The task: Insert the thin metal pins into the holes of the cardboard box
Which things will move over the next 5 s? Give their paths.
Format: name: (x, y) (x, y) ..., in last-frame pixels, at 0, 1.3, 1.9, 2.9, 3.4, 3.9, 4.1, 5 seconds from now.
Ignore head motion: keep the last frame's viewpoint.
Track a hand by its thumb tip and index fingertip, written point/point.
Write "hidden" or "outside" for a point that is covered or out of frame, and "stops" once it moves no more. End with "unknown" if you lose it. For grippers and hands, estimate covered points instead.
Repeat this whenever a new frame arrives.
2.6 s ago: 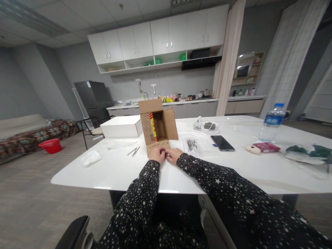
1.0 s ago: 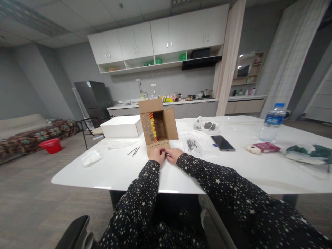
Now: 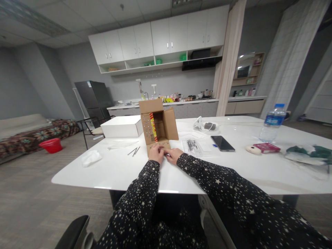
left hand: (161, 150)/(163, 148) (160, 150)/(161, 147) (160, 149)/(159, 145) (162, 150)/(163, 145) (161, 145)/(162, 142) (162, 144)/(162, 142) (162, 144)/(162, 142) (160, 141)/(162, 138)

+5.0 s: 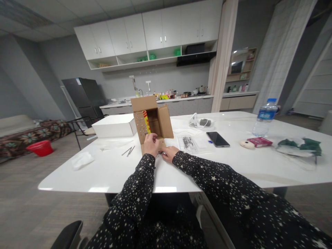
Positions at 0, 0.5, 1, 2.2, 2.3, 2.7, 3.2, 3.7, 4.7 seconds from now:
left hand: (155, 140)/(157, 137) (157, 147)/(160, 144) (158, 147)/(161, 146) (158, 145)/(160, 142) (157, 144)/(159, 142) (157, 144)/(160, 142) (158, 142)/(160, 142) (158, 142)/(159, 141) (159, 139)/(159, 139)

